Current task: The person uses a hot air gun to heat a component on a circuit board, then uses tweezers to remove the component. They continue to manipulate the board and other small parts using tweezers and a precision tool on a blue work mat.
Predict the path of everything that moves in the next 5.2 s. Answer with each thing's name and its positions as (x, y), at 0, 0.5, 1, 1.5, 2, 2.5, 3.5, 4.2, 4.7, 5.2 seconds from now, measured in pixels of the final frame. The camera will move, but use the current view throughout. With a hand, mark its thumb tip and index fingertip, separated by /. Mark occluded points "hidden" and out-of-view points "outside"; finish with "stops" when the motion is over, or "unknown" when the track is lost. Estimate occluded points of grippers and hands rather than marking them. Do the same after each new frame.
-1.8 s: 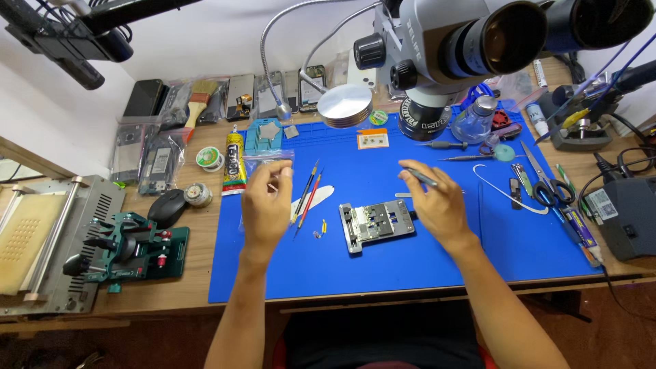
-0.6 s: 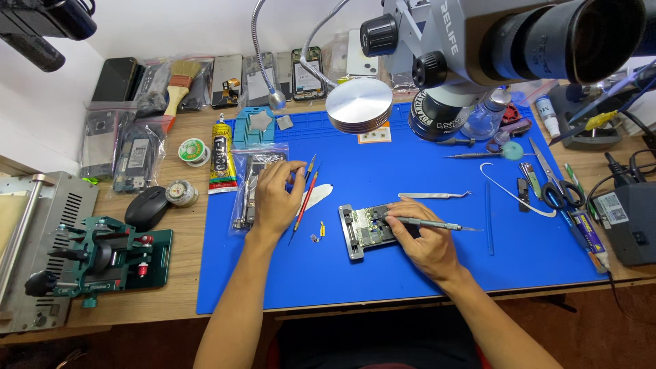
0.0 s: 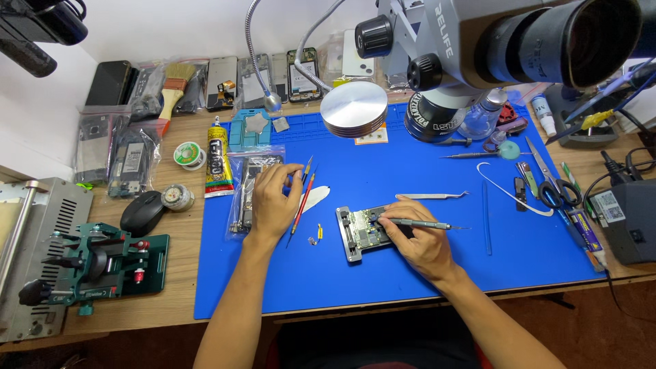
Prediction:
gray metal precision blade tool: (419, 223) (415, 226) (406, 247) (419, 241) (415, 239) stops

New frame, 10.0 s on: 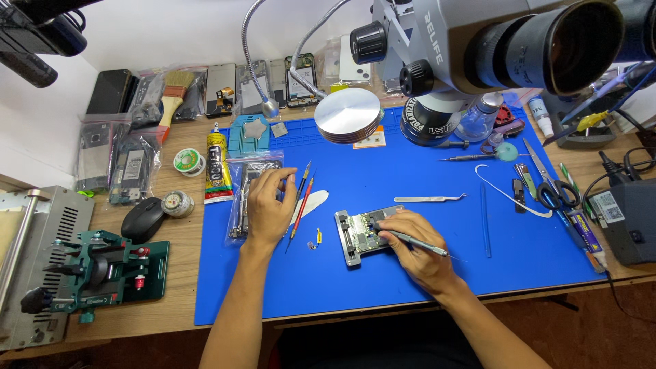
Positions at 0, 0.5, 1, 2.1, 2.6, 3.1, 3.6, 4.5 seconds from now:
gray metal precision blade tool: (414, 242) (413, 239) (414, 239) (410, 238) (417, 245) (407, 252) stops

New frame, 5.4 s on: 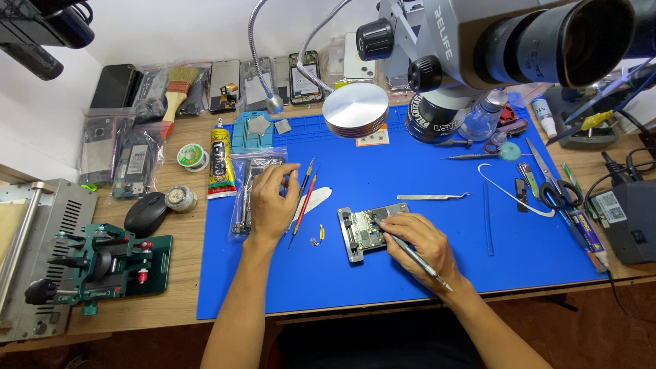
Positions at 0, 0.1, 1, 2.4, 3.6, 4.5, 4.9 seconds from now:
gray metal precision blade tool: (411, 254) (410, 254) (412, 254) (411, 224) (443, 236) (416, 231) (417, 229)
left hand: (294, 171)/(299, 167) (294, 171)/(299, 166) (294, 171)/(300, 166) (298, 177)/(304, 170) (332, 174)/(332, 164) (323, 171)/(327, 163) (324, 171)/(328, 163)
right hand: (384, 232)/(382, 229) (384, 231)/(382, 230) (385, 232)/(381, 230) (402, 238)/(418, 255) (396, 228)/(396, 218) (382, 219)/(381, 218) (382, 218)/(381, 219)

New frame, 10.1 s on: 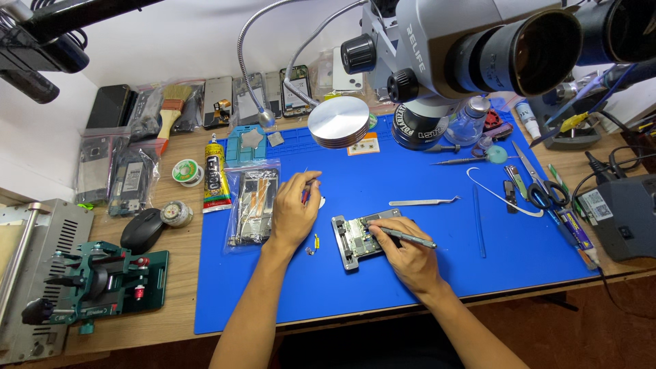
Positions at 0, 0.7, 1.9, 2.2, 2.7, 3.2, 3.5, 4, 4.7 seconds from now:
gray metal precision blade tool: (404, 237) (405, 238) (425, 234) (422, 233) (445, 253) (410, 189) (411, 154) stops
left hand: (315, 182)/(320, 174) (323, 188)/(330, 184) (364, 219)/(360, 218) (334, 190)/(332, 195) (321, 180)/(321, 173) (297, 172)/(305, 177) (295, 176)/(301, 171) (314, 220)/(318, 213) (346, 245)/(339, 218)
right hand: (372, 224)/(371, 223) (374, 226)/(372, 226) (387, 220)/(386, 218) (384, 220)/(383, 219) (409, 221)/(392, 221) (407, 192)/(405, 184) (407, 208)/(406, 190) (380, 259)/(381, 208) (360, 278)/(375, 231)

